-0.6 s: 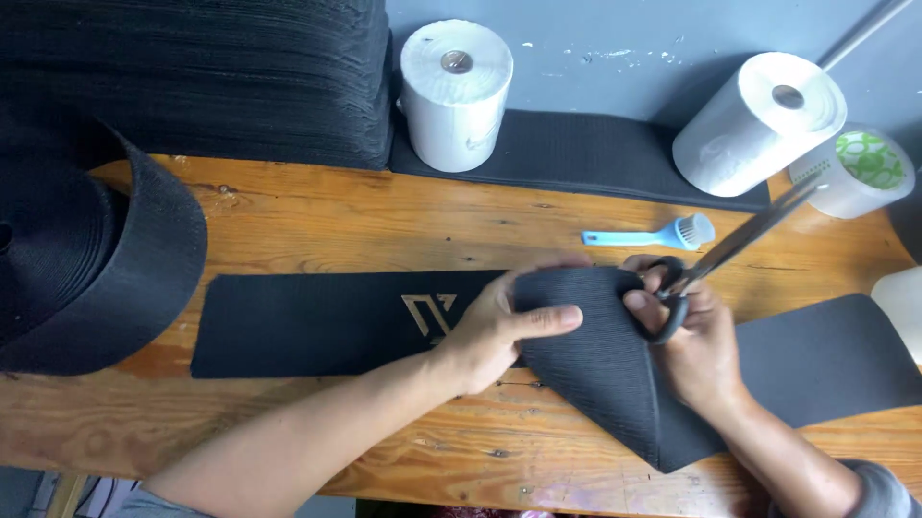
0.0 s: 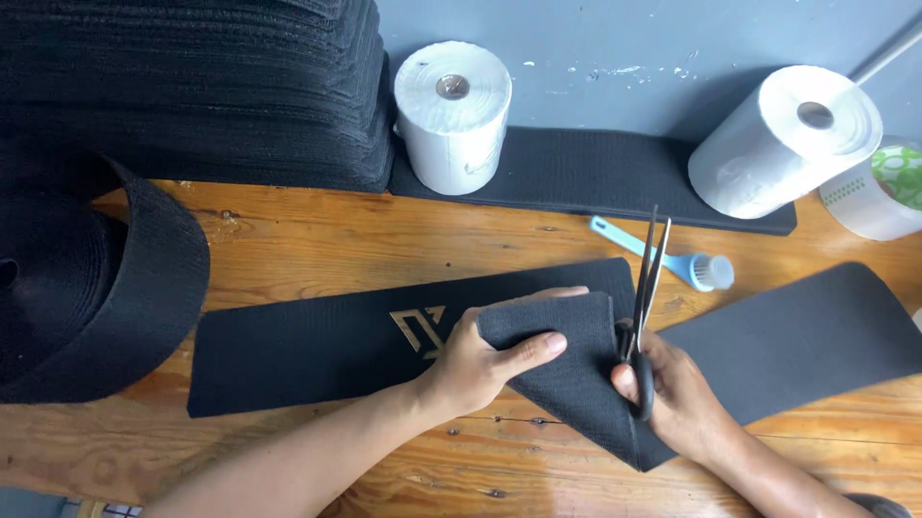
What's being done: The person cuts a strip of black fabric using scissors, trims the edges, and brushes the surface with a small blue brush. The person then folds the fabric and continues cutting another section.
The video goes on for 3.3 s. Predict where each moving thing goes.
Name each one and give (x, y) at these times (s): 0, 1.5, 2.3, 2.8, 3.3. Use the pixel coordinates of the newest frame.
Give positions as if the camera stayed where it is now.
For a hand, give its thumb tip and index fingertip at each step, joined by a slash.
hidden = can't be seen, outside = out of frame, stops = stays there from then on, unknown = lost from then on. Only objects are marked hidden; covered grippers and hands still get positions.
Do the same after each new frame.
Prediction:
black-handled scissors: (638, 331) (638, 368) (628, 363) stops
left hand: (561, 340)/(581, 296) (559, 336)/(584, 298) (560, 337)/(581, 314) (553, 342)/(570, 312) (553, 340)/(569, 313)
right hand: (618, 375)/(608, 359) (619, 409)/(645, 416) (618, 420)/(666, 399) (622, 412)/(662, 391) (620, 411)/(659, 386)

